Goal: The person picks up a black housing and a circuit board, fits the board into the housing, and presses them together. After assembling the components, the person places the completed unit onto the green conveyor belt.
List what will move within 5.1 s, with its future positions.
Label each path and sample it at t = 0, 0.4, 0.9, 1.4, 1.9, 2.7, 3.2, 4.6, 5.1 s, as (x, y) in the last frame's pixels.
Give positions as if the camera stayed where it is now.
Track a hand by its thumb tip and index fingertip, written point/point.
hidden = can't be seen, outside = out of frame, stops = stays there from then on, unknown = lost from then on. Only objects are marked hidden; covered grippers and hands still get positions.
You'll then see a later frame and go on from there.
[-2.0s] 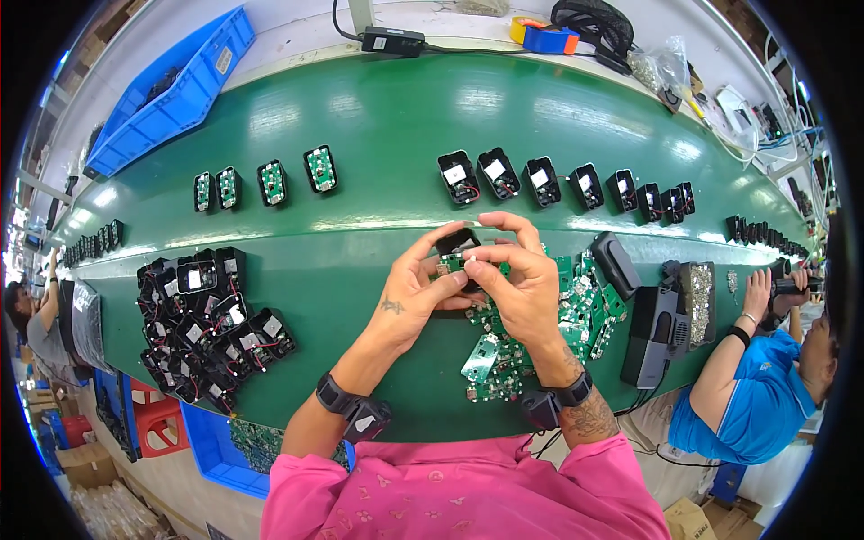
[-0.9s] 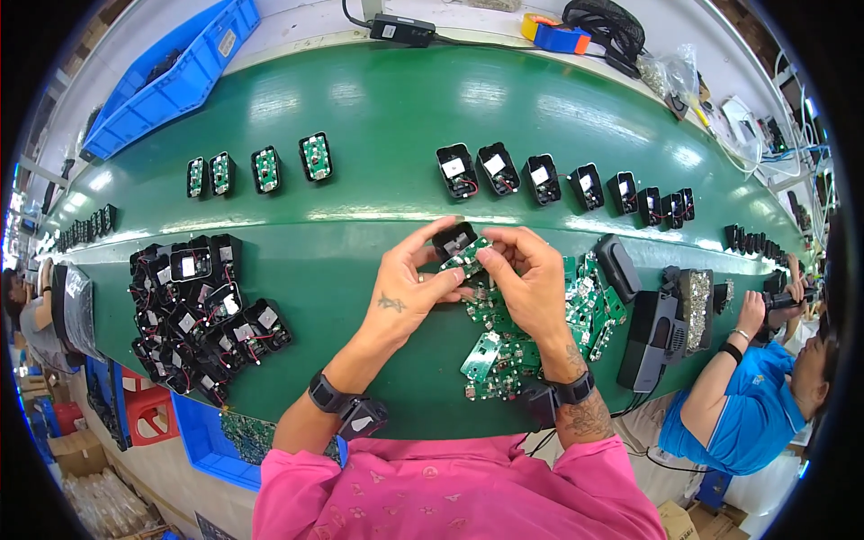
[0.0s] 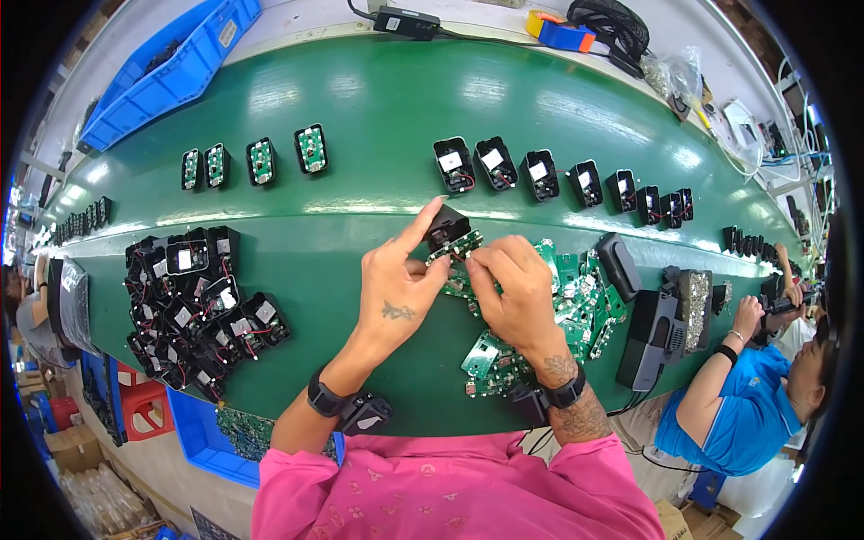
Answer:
black plastic housing: (447, 231) (455, 240) (456, 243) (447, 237) (453, 234) (470, 253) (475, 255) (471, 261) (490, 283)
green circuit board: (456, 247) (457, 260) (461, 259) (466, 258) (478, 266) (469, 275) (475, 260) stops
left hand: (445, 262)/(435, 200) (439, 272)/(452, 211) (446, 275)/(458, 222) (440, 236)/(439, 208) (445, 247)/(438, 202) (439, 269)/(449, 216) (458, 260)/(454, 224) (455, 257)/(457, 224) (459, 278)/(473, 249)
right hand: (474, 264)/(479, 260) (470, 276)/(474, 273) (466, 274)/(469, 269) (476, 261)/(480, 256) (494, 256)/(485, 257) (470, 277)/(480, 286) (477, 266)/(490, 279) (473, 265)/(468, 228) (467, 287)/(481, 253)

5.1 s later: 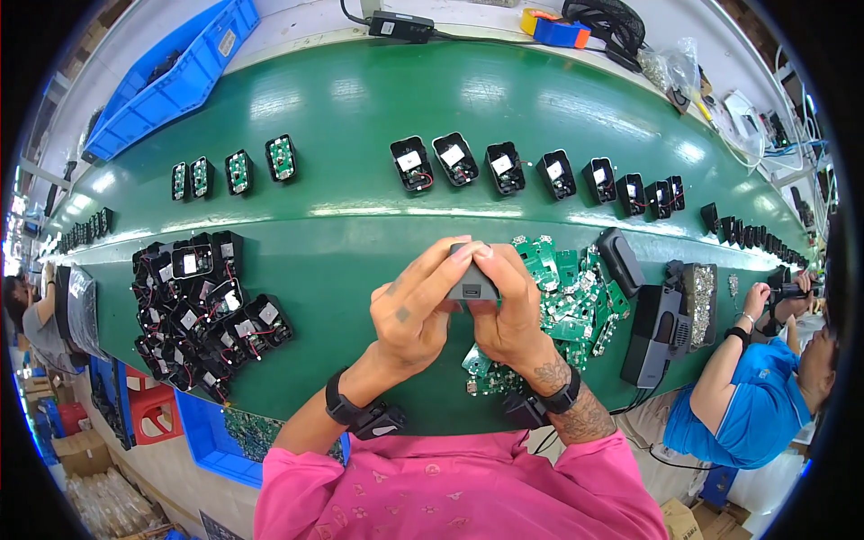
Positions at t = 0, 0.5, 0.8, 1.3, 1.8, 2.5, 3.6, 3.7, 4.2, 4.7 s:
black plastic housing: (471, 279) (478, 289) (459, 257) (430, 236) (272, 156) (259, 161) stops
green circuit board: (457, 264) (458, 263) (459, 263) (423, 237) (270, 155) (258, 159) stops
black plastic housing: (412, 163) (412, 163) (412, 163) (412, 163) (412, 163) (447, 249) (421, 244) (430, 251) (424, 262) (427, 258)
green circuit board: hidden hidden hidden hidden (457, 280) (488, 273) (487, 282) (483, 285) (470, 282) (450, 276)
left hand: (452, 277)/(464, 248) (462, 291)/(475, 265) (443, 256)/(453, 232) (403, 225)/(423, 225) (335, 148)/(315, 125) (459, 275)/(453, 198) (430, 272)/(457, 252) (437, 276)/(461, 260) (446, 282)/(452, 272) (445, 292)/(453, 270)
right hand: (462, 286)/(471, 251) (462, 300)/(474, 274) (461, 281)/(481, 223) (460, 286)/(461, 235) (465, 296)/(466, 264) (460, 270)/(470, 282) (461, 287)/(463, 288) (459, 290)/(459, 293) (479, 282)/(475, 236) (465, 281)/(459, 249)

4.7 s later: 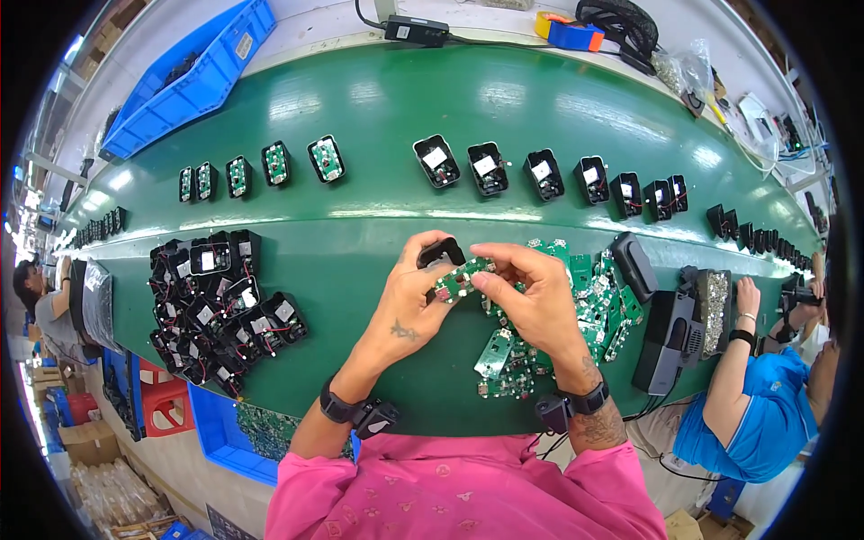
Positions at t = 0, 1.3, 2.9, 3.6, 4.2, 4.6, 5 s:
black plastic housing: (440, 259) (464, 267) (450, 255) (456, 260) (460, 258) (460, 264) (458, 269)
green circuit board: (463, 278) (472, 285) (479, 258) (465, 290) (471, 274) (463, 274) (459, 273)
left hand: (459, 294)/(467, 272) (472, 288)/(462, 240) (459, 294)/(451, 229) (454, 287)/(461, 236) (451, 282)/(454, 223) (457, 270)/(459, 234) (454, 263)/(456, 242)
right hand: (478, 283)/(473, 251) (480, 272)/(474, 264) (482, 265)/(485, 259) (469, 285)/(486, 307) (479, 274)/(488, 287) (472, 275)/(492, 295) (471, 273)/(477, 259)

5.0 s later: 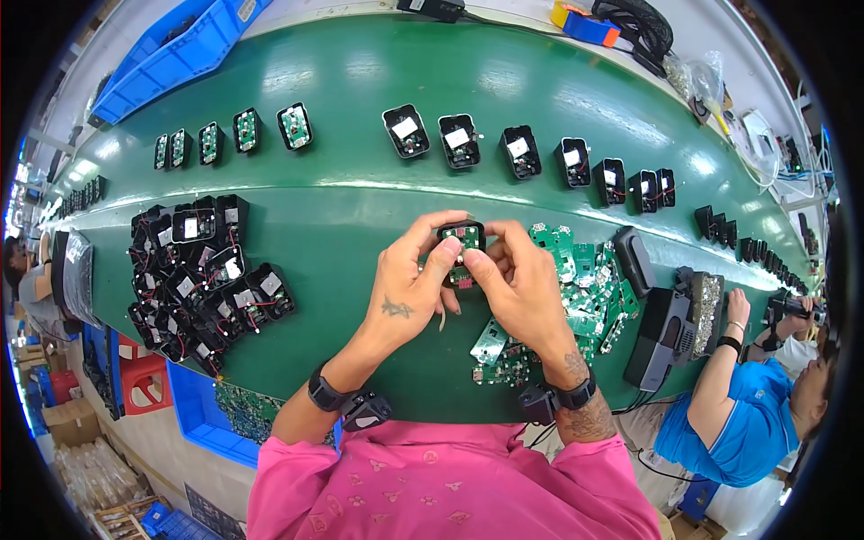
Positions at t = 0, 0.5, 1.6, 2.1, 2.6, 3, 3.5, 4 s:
black plastic housing: (460, 248) (455, 246) (508, 291) (507, 310) (465, 258) (427, 231) (448, 236) hidden
green circuit board: (460, 252) (455, 249) hidden hidden (468, 270) (459, 255) (451, 238) hidden
left hand: (456, 242)/(458, 219) (450, 241)/(456, 213) (484, 296)/(512, 278) (472, 309)/(490, 281) (439, 262)/(442, 214) (400, 230)/(435, 235) (390, 209)/(398, 180) (302, 118)/(293, 84)
right hand: (473, 253)/(479, 239) (467, 245)/(467, 200) (482, 300)/(498, 249) (472, 304)/(496, 263) (456, 287)/(473, 218) (441, 283)/(449, 220) (451, 263)/(455, 206) (592, 283)/(600, 252)

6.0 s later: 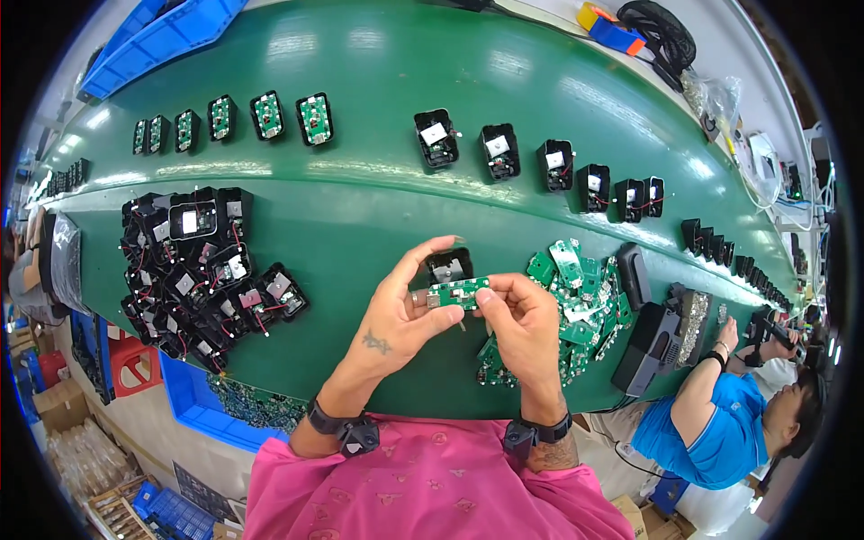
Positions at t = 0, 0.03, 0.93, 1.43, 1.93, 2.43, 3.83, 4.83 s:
black plastic housing: (450, 267) (451, 267) (475, 293) (484, 297) (476, 318) (425, 305) (402, 256) (352, 131)
green circuit board: (456, 293) (458, 294) (471, 306) (475, 319) (470, 340) (435, 321) (403, 269) (350, 128)
left hand: (461, 311)/(453, 243) (461, 310)/(453, 244) (471, 320)/(477, 262) (464, 329)/(479, 256) (458, 350)/(483, 284) (428, 331)/(435, 276) (386, 280)/(401, 226) (347, 130)/(342, 110)
right hand: (484, 294)/(482, 284) (483, 295)/(482, 285) (486, 311)/(477, 307) (491, 334)/(495, 333) (485, 350)/(493, 354) (455, 327)/(462, 327) (417, 267)/(432, 294) (551, 259)/(555, 244)

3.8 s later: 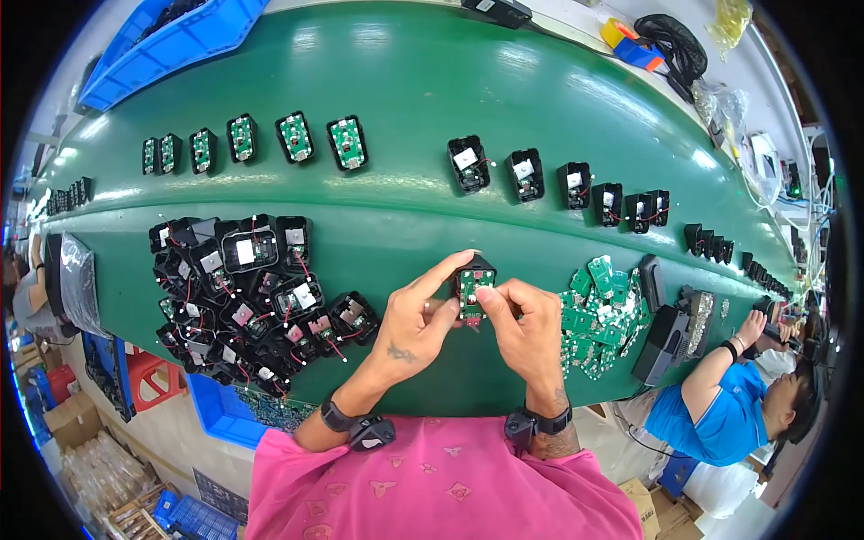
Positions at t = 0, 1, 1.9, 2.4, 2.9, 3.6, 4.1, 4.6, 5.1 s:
black plastic housing: (474, 283) (418, 165) (432, 156) stops
green circuit board: (474, 294) (416, 162) (429, 154) stops
black plastic housing: (468, 163) (468, 163) (458, 199) (519, 290) (528, 295) (536, 289) (550, 305) (539, 275) (552, 289)
green circuit board: hidden hidden (565, 298) (525, 320) (542, 305) (542, 303) (547, 312) (551, 296) (553, 311)
left hand: (452, 302)/(464, 253) (401, 157)/(392, 135) (480, 215)/(461, 167) (520, 315)/(524, 310) (530, 318)/(539, 307) (542, 315)/(537, 268) (550, 326)/(552, 283) (539, 307)/(540, 261) (535, 321)/(562, 282)
right hand: (481, 290)/(492, 311) (587, 276)/(590, 262) (573, 295)/(570, 278) (545, 318)/(541, 306) (561, 299)/(556, 291) (555, 306)/(560, 286) (550, 313)/(548, 301) (566, 312)/(572, 311) (560, 326)/(566, 327)

